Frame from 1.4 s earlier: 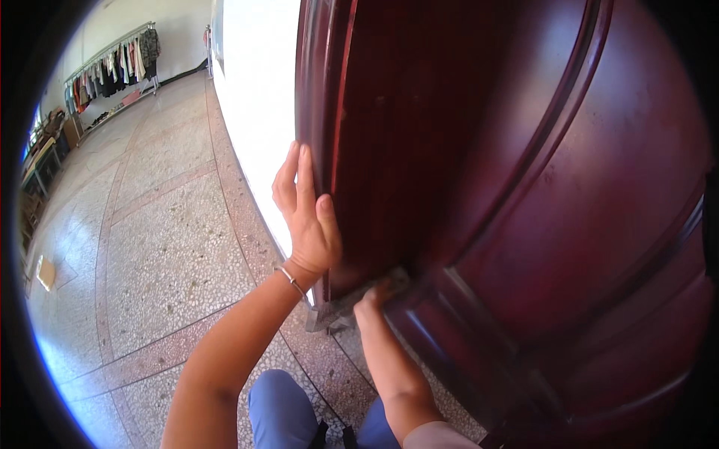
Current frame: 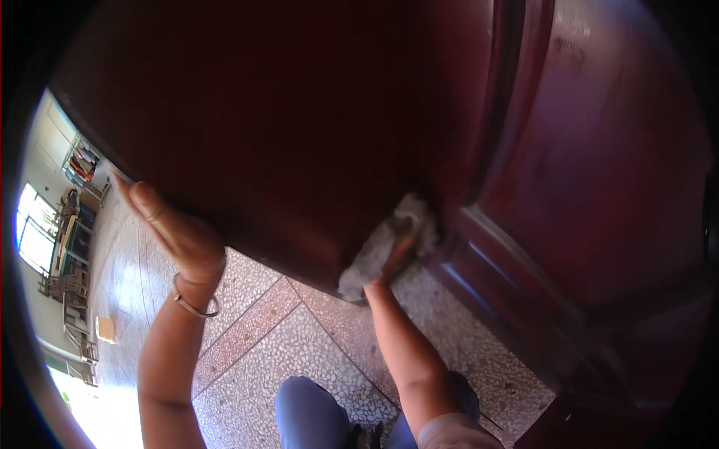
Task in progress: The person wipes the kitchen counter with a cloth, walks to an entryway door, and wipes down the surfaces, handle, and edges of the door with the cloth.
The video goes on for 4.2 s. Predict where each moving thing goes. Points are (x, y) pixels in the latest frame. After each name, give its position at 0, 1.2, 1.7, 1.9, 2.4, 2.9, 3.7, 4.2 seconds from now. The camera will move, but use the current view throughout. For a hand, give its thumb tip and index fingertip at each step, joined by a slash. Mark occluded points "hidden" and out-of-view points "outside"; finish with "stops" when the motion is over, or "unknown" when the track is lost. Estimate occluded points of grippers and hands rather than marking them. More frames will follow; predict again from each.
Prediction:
gray cleaning cloth: (385, 244) (396, 269) (348, 320) (369, 306) (543, 380) (608, 367) (610, 370) (622, 392)
left hand: (130, 189)/(123, 145) (118, 189)/(123, 148) (141, 160)/(130, 132) (254, 245)/(188, 214) (413, 307)/(403, 287) (413, 308)/(407, 285) (439, 312)/(437, 289) (445, 317)/(444, 295)
right hand: (394, 225)/(411, 216) (411, 258)/(402, 250) (366, 285)/(353, 281) (377, 279)/(362, 277) (576, 409)/(592, 361) (609, 369)/(621, 364) (607, 368)/(616, 361) (619, 388)/(631, 385)

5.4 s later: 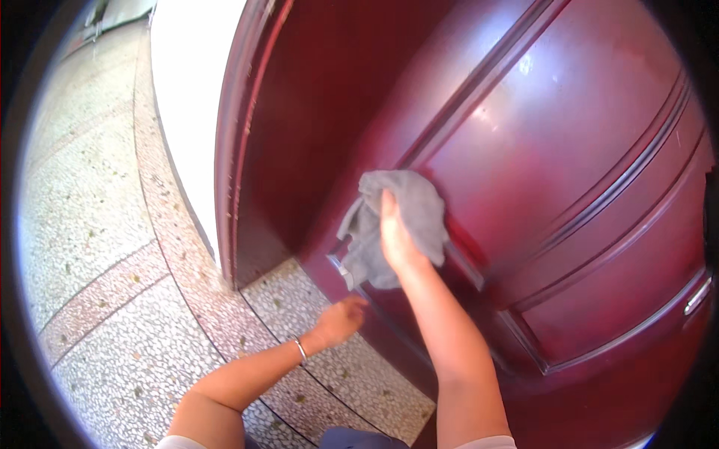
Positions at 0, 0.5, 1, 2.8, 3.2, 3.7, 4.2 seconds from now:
gray cleaning cloth: (393, 224) (474, 307) (475, 127) (408, 323) (336, 277) (361, 341) (305, 271)
left hand: (360, 313)/(362, 303) (353, 304)/(356, 298) (358, 314)/(362, 308) (336, 343)/(339, 334) (330, 352)/(333, 340) (307, 357)/(311, 348) (282, 369)/(282, 358)
right hand: (395, 195)/(406, 189) (476, 298)/(480, 277) (494, 114)/(496, 77) (398, 311)/(390, 300) (326, 274)/(322, 257) (351, 329)/(348, 322) (313, 280)/(314, 283)

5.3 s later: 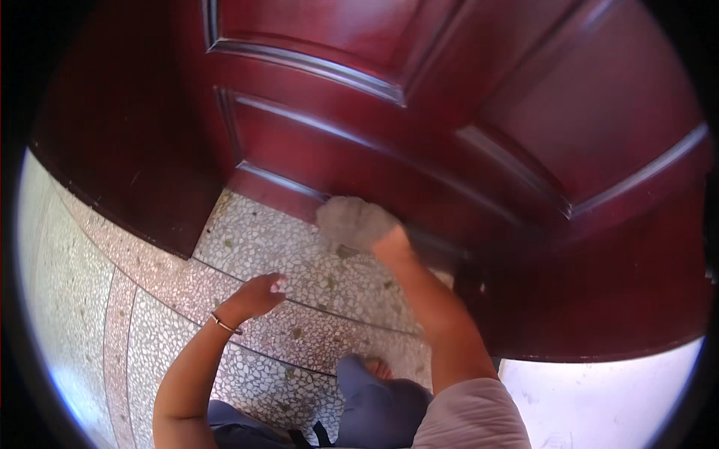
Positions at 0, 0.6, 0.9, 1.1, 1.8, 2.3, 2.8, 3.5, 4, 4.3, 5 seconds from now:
gray cleaning cloth: (353, 223) (429, 275) (442, 277) (495, 264) (479, 257) (371, 245) (438, 270) (426, 251) (326, 250) (421, 281) (302, 213)
left hand: (284, 296)/(286, 281) (288, 306)/(288, 290) (294, 306)/(295, 289) (311, 318)/(312, 304) (313, 327)/(314, 316) (318, 326)/(320, 311) (316, 314)/(318, 298) (327, 308)/(331, 290) (325, 305)/(331, 286) (322, 297)/(327, 279) (318, 298)/(324, 277)
right hand: (348, 222)/(348, 217) (439, 271)/(448, 272) (469, 276)/(468, 270) (518, 260)/(521, 249) (496, 248)/(505, 257) (381, 242)/(401, 240) (465, 260)/(476, 255) (442, 263)/(462, 261) (362, 238)/(381, 217) (430, 267)/(449, 247) (297, 213)/(305, 178)

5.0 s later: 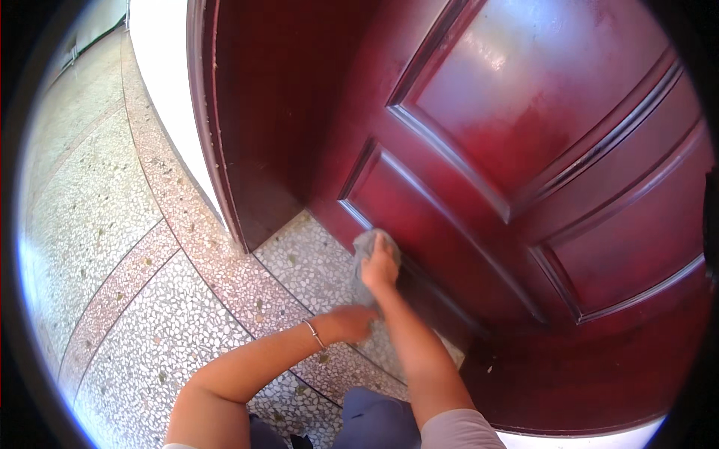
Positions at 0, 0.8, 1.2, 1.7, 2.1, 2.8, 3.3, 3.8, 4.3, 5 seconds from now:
gray cleaning cloth: (372, 260) (512, 317) (404, 223) (389, 189) (567, 315) (532, 310) (511, 301) (506, 285) (617, 230) hidden
left hand: (369, 333)/(376, 318) (370, 335)/(379, 327) (373, 335)/(383, 323) (374, 329)/(385, 313) (372, 332)/(379, 320) (370, 343)/(376, 334) (375, 344)/(383, 329) (373, 350)/(381, 336) (366, 358)/(373, 345) (301, 403)/(308, 376)
right hand: (368, 258)/(385, 233) (520, 314)/(533, 308) (423, 218)/(450, 217) (444, 194)/(452, 188) (568, 301)/(585, 292) (542, 292)/(547, 283) (537, 292)/(543, 282) (529, 279)/(533, 263) (640, 197)/(660, 178) unknown

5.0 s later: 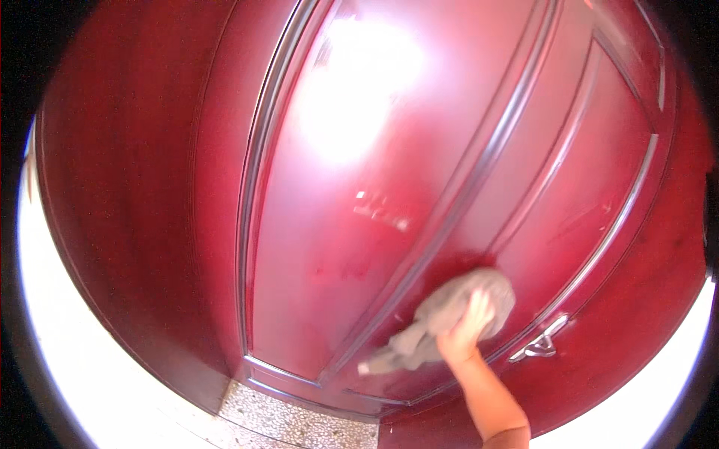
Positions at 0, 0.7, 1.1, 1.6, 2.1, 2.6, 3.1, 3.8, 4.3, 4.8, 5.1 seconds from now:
gray cleaning cloth: (449, 317) (460, 263) (581, 106) (566, 236) (438, 310) (433, 347) (493, 301) (468, 330) (399, 378) (434, 392) (471, 372)
left hand: outside outside outside/(241, 440) (278, 399)/(285, 384) (448, 329)/(490, 312) (452, 344)/(468, 315) (482, 290)/(516, 254) (432, 245)/(469, 206) (442, 250)/(481, 209) (435, 252)/(476, 213) (435, 252)/(478, 216)
right hand: (448, 321)/(472, 292) (441, 262)/(478, 211) (600, 101)/(635, 98) (593, 214)/(601, 209) (405, 281)/(434, 276) (445, 356)/(443, 329) (476, 287)/(504, 272) (454, 306)/(482, 321) (421, 376)/(411, 380) (455, 390)/(450, 391) (479, 351)/(487, 367)

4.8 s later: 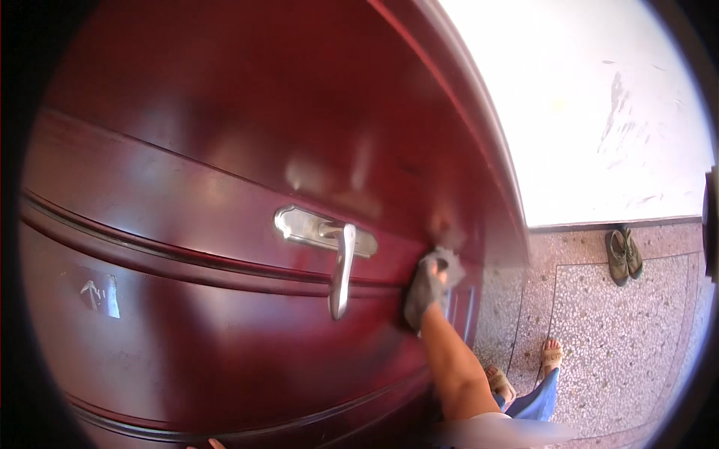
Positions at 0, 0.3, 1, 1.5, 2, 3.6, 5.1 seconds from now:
gray cleaning cloth: (431, 286) (397, 279) (393, 340) (414, 319) (426, 362) (451, 256) (537, 259)
left hand: outside/(210, 437) outside/(211, 435) (257, 448)/(210, 432) outside/(209, 440) (260, 444)/(218, 428) (468, 410)/(446, 399) (533, 339)/(527, 331)
right hand: (429, 260)/(431, 258) (367, 272)/(392, 249) (371, 346)/(390, 319) (397, 314)/(415, 308) (424, 341)/(422, 344) (422, 259)/(413, 258) (528, 257)/(522, 256)

